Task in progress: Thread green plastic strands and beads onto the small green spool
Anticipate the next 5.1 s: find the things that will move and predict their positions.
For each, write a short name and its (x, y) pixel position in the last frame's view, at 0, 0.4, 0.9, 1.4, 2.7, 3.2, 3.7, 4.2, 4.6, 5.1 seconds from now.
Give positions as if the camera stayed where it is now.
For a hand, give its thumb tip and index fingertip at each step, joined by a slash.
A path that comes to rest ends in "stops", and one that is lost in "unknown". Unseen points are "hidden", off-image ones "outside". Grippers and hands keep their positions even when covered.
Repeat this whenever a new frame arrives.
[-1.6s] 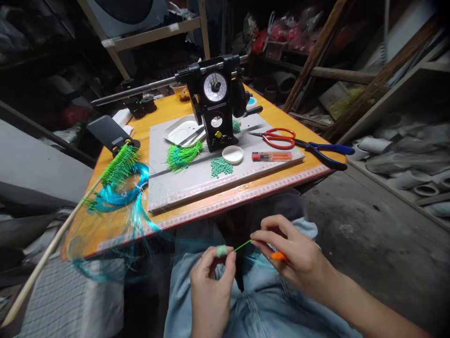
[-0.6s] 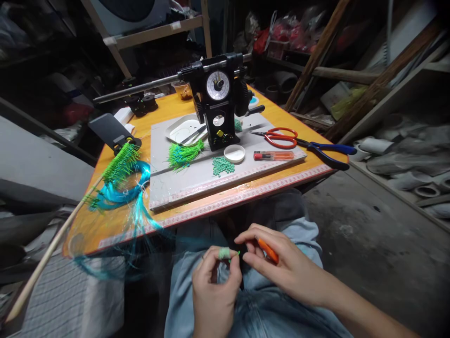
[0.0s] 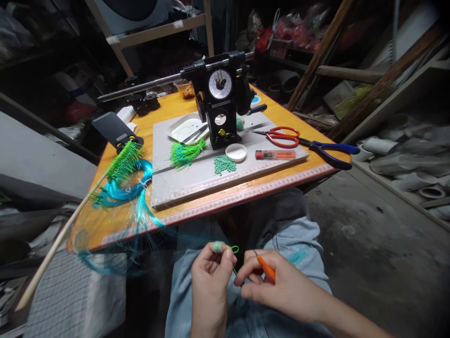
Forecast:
orange-handled needle tool: (266, 269) (269, 270) (244, 260) (242, 254) (258, 252) (240, 257) (247, 262) (308, 198) (329, 148) (284, 251)
blue-handled pliers: (326, 150) (326, 150) (326, 150) (326, 150) (326, 150) (326, 150) (326, 150) (326, 150) (321, 148) (278, 256)
green plastic strand: (235, 251) (233, 251) (232, 249) (236, 255) (232, 255) (229, 252) (234, 257) (219, 247) (228, 247) (238, 251)
left hand: (231, 247)/(230, 254) (231, 246)/(229, 254) (231, 248)/(229, 254) (239, 255)/(238, 269) (230, 255)/(230, 267) (228, 249)/(226, 261) (233, 257)/(229, 266) (217, 254)/(213, 266) (222, 253)/(220, 268) (231, 257)/(227, 274)
right hand: (237, 290)/(238, 289) (239, 289)/(247, 300) (246, 255)/(243, 273) (244, 257)/(231, 252) (258, 259)/(233, 255) (241, 262)/(227, 257) (249, 267)/(235, 262) (307, 205)/(294, 178) (313, 154)/(322, 148) (280, 262)/(268, 250)

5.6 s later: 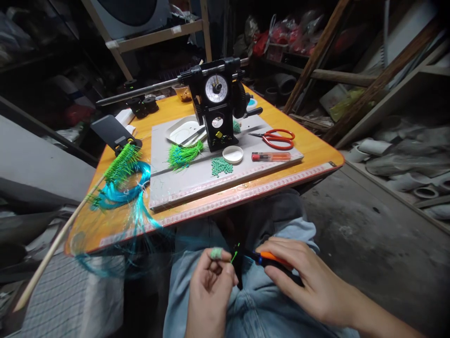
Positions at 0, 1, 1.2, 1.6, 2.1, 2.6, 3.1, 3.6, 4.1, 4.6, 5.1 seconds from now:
orange-handled needle tool: (271, 257) (320, 148) (293, 148) (289, 136) (291, 213) (254, 244) (284, 188) (266, 157) (252, 219) (242, 216) (240, 217)
blue-handled pliers: (270, 263) (314, 152) (316, 152) (319, 154) (325, 156) stops
red-handled scissors: (274, 138) (274, 138) (274, 138) (273, 137) (290, 225) (256, 253) (280, 195) (274, 139) stops
red translucent lighter: (271, 157) (271, 157) (271, 157) (271, 157) (271, 157) (271, 157) (271, 157) (260, 154) (252, 230) (241, 229) (238, 229)
green plastic strand: (234, 255) (232, 245) (232, 242) (226, 238) (225, 232) (228, 228) (223, 229) (223, 227) (224, 227) (224, 224) (222, 224)
left hand: (233, 258)/(233, 260) (232, 251)/(242, 267) (232, 250)/(240, 268) (223, 248)/(234, 266) (219, 238)/(229, 256) (224, 231)/(231, 248) (221, 231)/(228, 250) (221, 233)/(230, 248) (223, 232)/(233, 244) (223, 229)/(230, 241) (221, 227)/(228, 239)
right hand: (269, 266)/(260, 268) (311, 149)/(313, 144) (290, 150)/(282, 142) (283, 139)/(279, 133) (270, 230)/(263, 210) (236, 257)/(255, 257) (266, 193)/(266, 176) (266, 160)/(257, 153) (245, 217)/(237, 235) (232, 214)/(229, 233) (229, 217)/(225, 229)

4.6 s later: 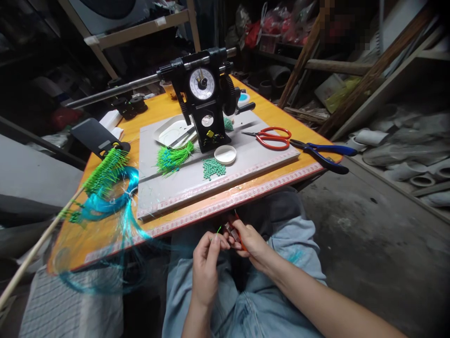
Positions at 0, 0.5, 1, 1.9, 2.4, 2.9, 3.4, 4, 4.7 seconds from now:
orange-handled needle tool: (238, 219) (236, 219) (235, 220) (246, 221) (262, 167) (249, 279) (251, 273) (246, 274) (245, 282)
red translucent lighter: (236, 236) (233, 234) (232, 234) (243, 238) (262, 158) (269, 156) stops
green plastic strand: (218, 231) (216, 230) (217, 230) (218, 230) (221, 256) (221, 277) (216, 281) (217, 277) (218, 288)
left hand: (217, 236)/(225, 249) (216, 234)/(223, 246) (215, 234)/(222, 247) (216, 237)/(223, 254) (215, 263)/(227, 287) (220, 275)/(232, 296) (214, 275)/(213, 283) (215, 280)/(211, 271) (211, 285)/(215, 296)
right hand: (228, 218)/(225, 238) (224, 220)/(221, 233) (223, 222)/(221, 235) (238, 217)/(225, 235) (262, 165)/(251, 151) (238, 279)/(227, 285) (226, 279)/(223, 284) (227, 275)/(223, 282) (221, 288)/(218, 296)

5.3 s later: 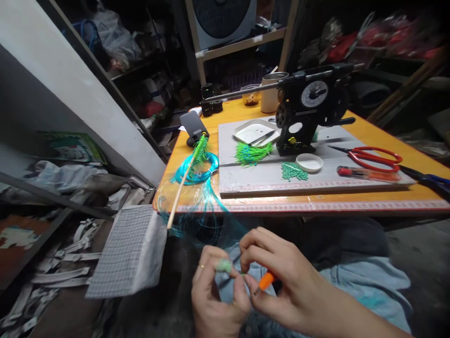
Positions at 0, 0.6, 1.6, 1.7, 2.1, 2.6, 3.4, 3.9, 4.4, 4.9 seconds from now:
orange-handled needle tool: (266, 281) (194, 222) (367, 289) (363, 287) (314, 283) (293, 283) (322, 290) (267, 158) (293, 225) (339, 269)
green plastic strand: (241, 275) (167, 223) hidden hidden hidden hidden hidden hidden hidden hidden
green plastic strand: hidden hidden hidden hidden hidden hidden hidden hidden (271, 193) (288, 228)
left hand: (234, 269)/(233, 280) (153, 283)/(157, 278) (261, 240)/(256, 248) (260, 239)/(255, 246) (258, 250)/(255, 260) (257, 255)/(253, 268) (300, 290)/(297, 276) (267, 256)/(260, 260) (249, 227)/(249, 236) (279, 238)/(271, 241)
right hand: (255, 282)/(249, 279) (176, 225)/(176, 230) (330, 263)/(328, 265) (327, 263)/(325, 266) (292, 266)/(286, 269) (279, 282)/(273, 274) (306, 285)/(316, 300) (262, 162)/(258, 161) (283, 200)/(269, 200) (302, 246)/(288, 243)

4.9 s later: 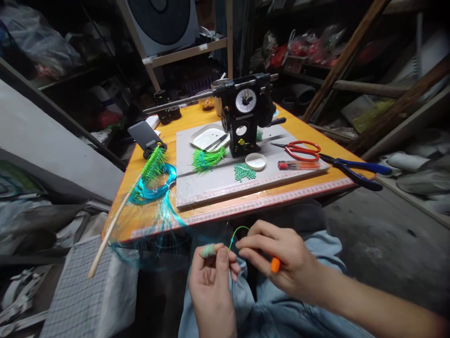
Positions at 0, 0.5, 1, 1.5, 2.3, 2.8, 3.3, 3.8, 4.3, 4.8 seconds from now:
orange-handled needle tool: (276, 265) (295, 245) (322, 276) (311, 249) (301, 251) (300, 251) (301, 252) (303, 258) (307, 259) (304, 263)
green plastic strand: (236, 233) (274, 238) (298, 275) (291, 243) (283, 238) (283, 238) (284, 238) (287, 238) (291, 242) (281, 243)
left hand: (227, 247)/(223, 250) (251, 266)/(243, 269) (266, 275)/(262, 268) (273, 260)/(264, 269) (270, 256)/(263, 270) (269, 259)/(262, 271) (272, 258)/(262, 270) (267, 260)/(261, 275) (266, 262)/(264, 268) (255, 272)/(258, 278)
right hand: (246, 249)/(237, 249) (265, 247)/(257, 248) (269, 275)/(262, 274) (276, 248)/(268, 243) (269, 253)/(264, 247) (266, 253)/(262, 248) (265, 253)/(261, 248) (264, 259)/(263, 251) (265, 256)/(266, 247) (264, 262)/(265, 248)

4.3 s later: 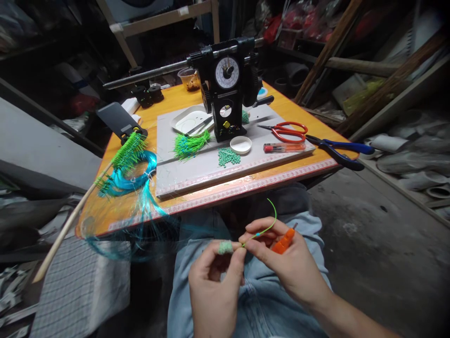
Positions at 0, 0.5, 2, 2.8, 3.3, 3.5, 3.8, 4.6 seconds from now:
orange-handled needle tool: (284, 241) (282, 245) (281, 247) (281, 249) (277, 251) (277, 248) (277, 248) (277, 252)
green plastic strand: (270, 225) (261, 227) (269, 229) (270, 226) (267, 225) (268, 222) (267, 223) (265, 225)
left hand: (244, 247)/(242, 252) (235, 257)/(237, 262) (232, 259)/(233, 257) (233, 259)/(234, 257) (235, 259)/(235, 260) (234, 259)/(234, 259) (235, 257)/(232, 258) (238, 258)/(232, 259)
right hand: (244, 241)/(246, 232) (243, 247)/(245, 233) (241, 248)/(241, 234) (242, 247)/(242, 233) (240, 250)/(240, 236) (239, 247)/(239, 233) (238, 248)/(239, 234) (237, 250)/(237, 236)

